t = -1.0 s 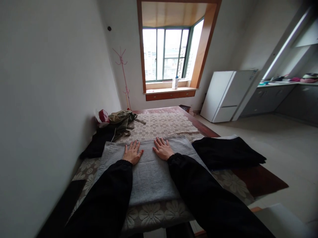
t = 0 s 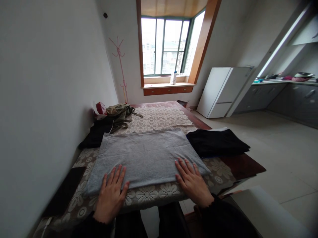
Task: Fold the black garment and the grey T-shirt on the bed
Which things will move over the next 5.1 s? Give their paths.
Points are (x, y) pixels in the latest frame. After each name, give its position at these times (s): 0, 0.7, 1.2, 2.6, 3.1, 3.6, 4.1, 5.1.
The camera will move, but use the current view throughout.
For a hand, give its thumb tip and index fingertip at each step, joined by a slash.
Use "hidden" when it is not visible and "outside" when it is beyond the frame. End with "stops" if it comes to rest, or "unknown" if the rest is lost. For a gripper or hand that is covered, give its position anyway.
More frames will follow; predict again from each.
grey T-shirt: (146, 156) (146, 156) (146, 156) (146, 156) (146, 156) (146, 156) (147, 176) (147, 162)
left hand: (125, 185)/(126, 169) (143, 195)/(151, 178) (142, 197)/(147, 184) (95, 199)/(98, 191) (88, 196)/(91, 189) (85, 192)/(88, 188) unknown
right hand: (178, 175)/(175, 162) (155, 194)/(147, 179) (154, 196)/(148, 183) (206, 182)/(202, 175) (209, 177)/(205, 171) (209, 171)/(206, 169) (234, 172)/(228, 173) (186, 142)/(186, 142)

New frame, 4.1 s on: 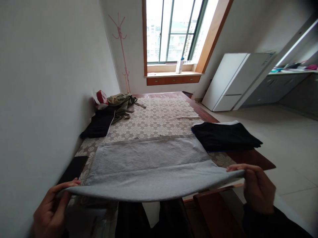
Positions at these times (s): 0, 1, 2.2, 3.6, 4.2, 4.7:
grey T-shirt: (149, 169) (149, 153) stops
right hand: (246, 170)/(239, 170) (190, 135)/(191, 135) (185, 140)/(180, 132) (173, 152)/(173, 141) (187, 150)/(187, 139) (169, 151)/(167, 139)

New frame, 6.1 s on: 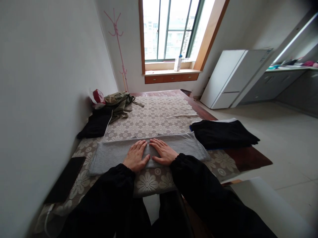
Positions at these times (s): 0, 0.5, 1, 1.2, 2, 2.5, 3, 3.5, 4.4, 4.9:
left hand: (148, 156)/(148, 144) (146, 161)/(146, 146) (129, 161)/(128, 146) (123, 161)/(123, 147) (141, 163)/(141, 147) (146, 162)/(145, 147) (143, 163)/(144, 147) (145, 164)/(145, 147) (152, 167)/(150, 139) (153, 167)/(150, 139)
right hand: (153, 158)/(148, 145) (155, 161)/(149, 146) (172, 155)/(168, 142) (177, 155)/(174, 141) (159, 161)/(154, 145) (154, 163)/(149, 148) (158, 161)/(153, 145) (156, 163)/(151, 146) (151, 169)/(147, 139) (150, 171)/(147, 140)

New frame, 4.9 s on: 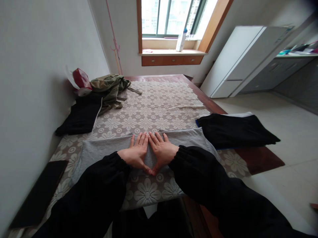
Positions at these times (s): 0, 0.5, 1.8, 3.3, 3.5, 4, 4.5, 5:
left hand: (155, 173)/(150, 136) (152, 177)/(150, 136) (149, 177)/(149, 136) (94, 184)/(105, 141) (94, 184)/(107, 140) (96, 186)/(107, 140) (97, 185)/(109, 142) (92, 181)/(108, 143)
right hand: (151, 176)/(146, 137) (152, 174)/(146, 137) (156, 176)/(147, 136) (197, 167)/(183, 133) (197, 167)/(182, 133) (197, 167)/(183, 134) (195, 166)/(182, 135) (198, 165)/(182, 137)

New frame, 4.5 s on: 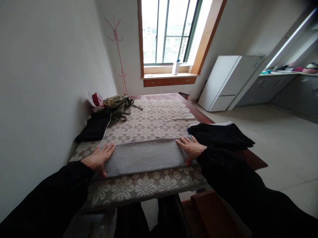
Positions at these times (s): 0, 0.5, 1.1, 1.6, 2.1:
left hand: (106, 180)/(116, 147) (102, 177)/(115, 148) (106, 177)/(119, 153) (150, 155)/(149, 143) (131, 152)/(128, 142)
right hand: (187, 167)/(176, 141) (189, 166)/(176, 143) (187, 166)/(174, 147) (151, 152)/(149, 142) (168, 147)/(166, 138)

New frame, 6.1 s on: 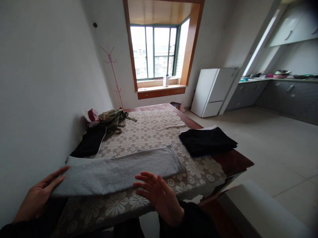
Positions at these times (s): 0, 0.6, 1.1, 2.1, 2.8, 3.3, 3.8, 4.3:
grey T-shirt: hidden (141, 164) (144, 164) (153, 164) stops
right hand: (159, 175)/(143, 175) (145, 158)/(145, 154) (154, 162)/(152, 142) (175, 162)/(167, 151) stops

